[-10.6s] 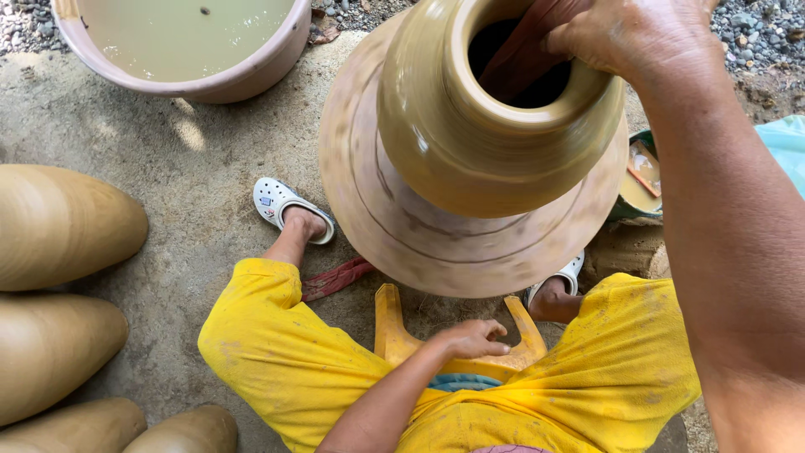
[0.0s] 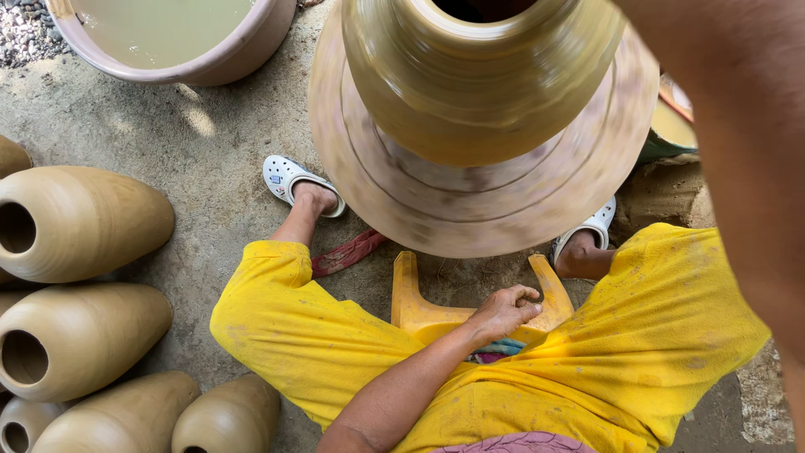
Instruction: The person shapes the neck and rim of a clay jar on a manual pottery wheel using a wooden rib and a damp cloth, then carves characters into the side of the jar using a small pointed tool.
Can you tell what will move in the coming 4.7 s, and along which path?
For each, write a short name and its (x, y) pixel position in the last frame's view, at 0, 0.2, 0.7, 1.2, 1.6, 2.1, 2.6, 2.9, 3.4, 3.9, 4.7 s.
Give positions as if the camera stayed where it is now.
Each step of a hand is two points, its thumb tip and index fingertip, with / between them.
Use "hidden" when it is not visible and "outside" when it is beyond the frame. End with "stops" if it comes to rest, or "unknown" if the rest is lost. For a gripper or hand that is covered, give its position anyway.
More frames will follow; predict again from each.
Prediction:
wet clay jar with rim: (481, 57) (486, 57) (434, 26) (427, 47) (390, 68) (313, 101) (430, 72) (455, 59) (487, 35) (485, 53) (473, 69)
round pottery wheel: (482, 113) (480, 111) (470, 102) (484, 116) (472, 115) (459, 119) (489, 106) (477, 114) (475, 117) (476, 109) (469, 113)
damp pink cloth: (503, 10) (588, 19) (796, 42) (767, 38) (717, 113) (664, 68) stops
orange rectangular wooden rib: (675, 98) (675, 98) (675, 98) (675, 98) (675, 98) (699, 61) (728, 12) outside outside outside (624, 10)
left hand: (541, 310)/(536, 296) (540, 305)/(535, 291) (533, 307)/(528, 293) (530, 309)/(526, 297) (526, 309)/(521, 297) (514, 310)/(509, 299) (443, 259)/(439, 247) (376, 215)/(376, 213) (527, 304)/(524, 289) (529, 315)/(518, 296) (528, 318)/(519, 297)
right hand: (580, 10)/(600, 11) (604, 10)/(622, 14) (738, 55)/(745, 66) (767, 13)/(764, 33) (701, 94)/(691, 103) (651, 111)/(658, 95) (691, 105)/(694, 95) (718, 16)/(704, 5) outside (648, 1)/outside (647, 27)/outside

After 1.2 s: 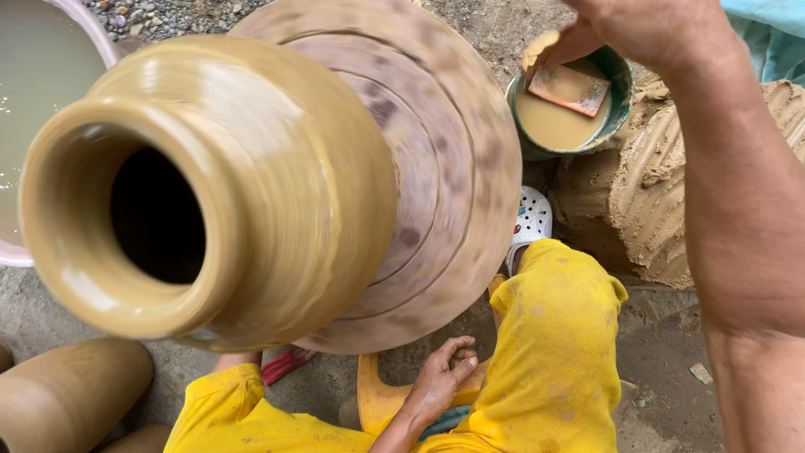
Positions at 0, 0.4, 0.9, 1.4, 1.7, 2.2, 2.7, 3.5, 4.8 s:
wet clay jar with rim: (220, 195) (219, 204) (200, 223) (278, 172) (317, 128) (216, 219) (207, 254) (213, 264) (259, 227)
round pottery wheel: (365, 176) (356, 177) (350, 180) (352, 178) (365, 168) (346, 191) (343, 185) (338, 192) (328, 188)
damp pink cloth: (566, 47) (575, 113) (509, 75) stops
orange rectangular wooden rib: (569, 88) (569, 88) (557, 52) (543, 6) outside (321, 94) (326, 148) (320, 162) (371, 170)
left hand: (474, 363)/(472, 344) (472, 361)/(470, 343) (464, 362)/(462, 346) (364, 349)/(358, 337) (306, 305)/(313, 296) (467, 361)/(468, 337) (472, 373)/(464, 345) (472, 377)/(465, 348) (477, 381)/(469, 347)
right hand: (558, 16)/(572, 31) (553, 96)/(554, 100) (545, 92)/(547, 70) (573, 82)/(573, 68) (514, 32)/(495, 25) (322, 117)/(255, 107) (312, 174)/(241, 180) (335, 190)/(248, 198) (371, 202)/(343, 199)

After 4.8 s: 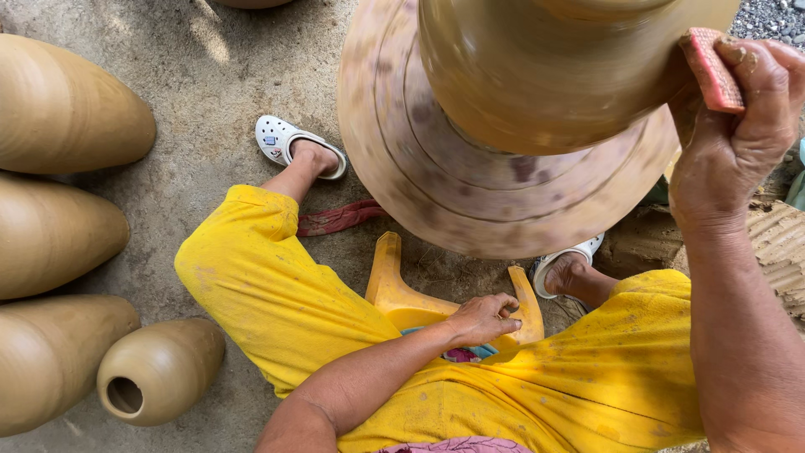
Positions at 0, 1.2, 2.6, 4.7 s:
wet clay jar with rim: (560, 60) (563, 65) (575, 32) (559, 37)
orange rectangular wooden rib: (708, 73) (660, 111) (690, 151) (690, 151)
left hand: (520, 328)/(513, 303) (520, 326)/(513, 301) (421, 201)/(401, 178) (506, 293)/(486, 295)
right hand: (705, 92)/(712, 69) (653, 118)/(681, 94) outside (799, 149)/(790, 140)

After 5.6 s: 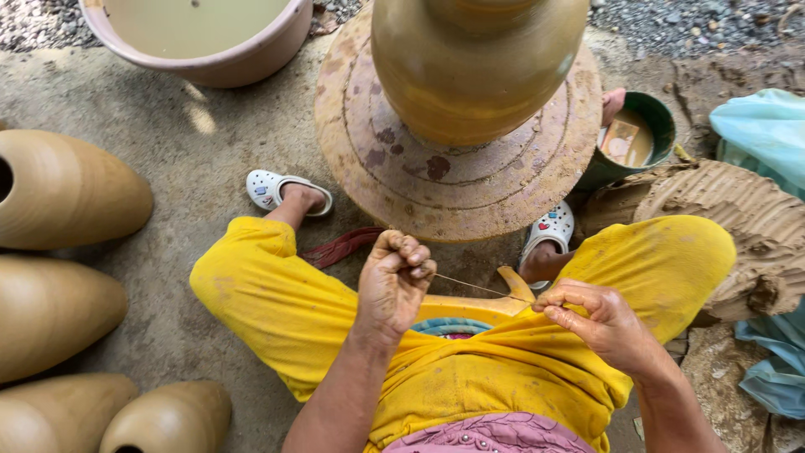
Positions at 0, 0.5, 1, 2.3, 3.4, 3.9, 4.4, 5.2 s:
round pottery wheel: (458, 111) (458, 111) (458, 111) (455, 109) (438, 90) stops
small pointed stick with string: (535, 303) (584, 269) (563, 279) (585, 114) (504, 32) (516, 36) (506, 36) (518, 94)
left hand: (412, 252)/(397, 246) (456, 306)/(449, 269) (513, 265)/(526, 248) (419, 229)/(370, 179) (427, 233)/(372, 188) stops
right hand: (545, 315)/(540, 311) (589, 287)/(582, 255) (583, 286)/(588, 278) (596, 123)/(608, 123) (513, 29)/(514, 30) (529, 28)/(529, 29) (522, 24)/(515, 37) (530, 104)/(525, 105)

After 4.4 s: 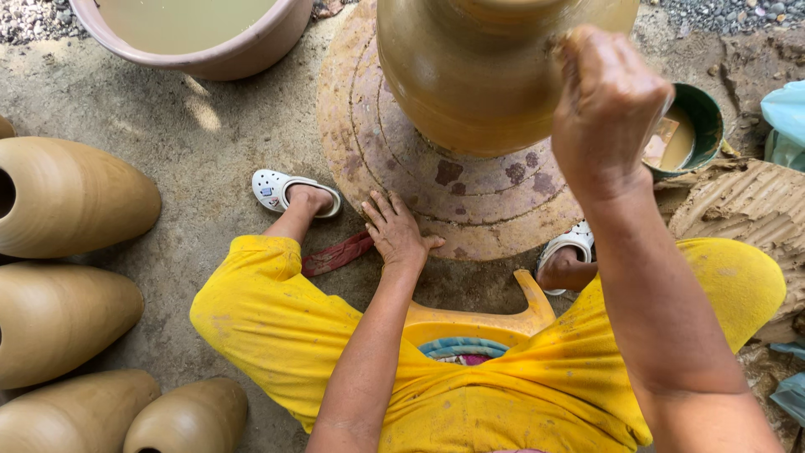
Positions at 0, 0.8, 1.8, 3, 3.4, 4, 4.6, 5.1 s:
wet clay jar with rim: (501, 65) (501, 65) (501, 65) (509, 1) outside outside stops
round pottery wheel: (470, 120) (470, 120) (470, 120) (482, 67) (486, 68) (496, 48) stops
small pointed stick with string: (556, 45) (564, 109) (562, 131) (635, 109) (620, 77) (592, 60) (601, 63) (576, 72)
left hand: (445, 240)/(387, 188) (441, 244)/(387, 189) (432, 244)/(384, 188) (332, 171)/(341, 170) (347, 171)/(340, 172) (352, 169)/(335, 179) (352, 164)/(336, 173) (349, 157)/(332, 167)
right hand: (578, 31)/(568, 46) (578, 122)/(572, 122) (568, 134)/(564, 138) (648, 119)/(651, 114) (631, 82)/(641, 84) (600, 73)/(613, 69) (613, 71)/(618, 72) (583, 81)/(590, 78)

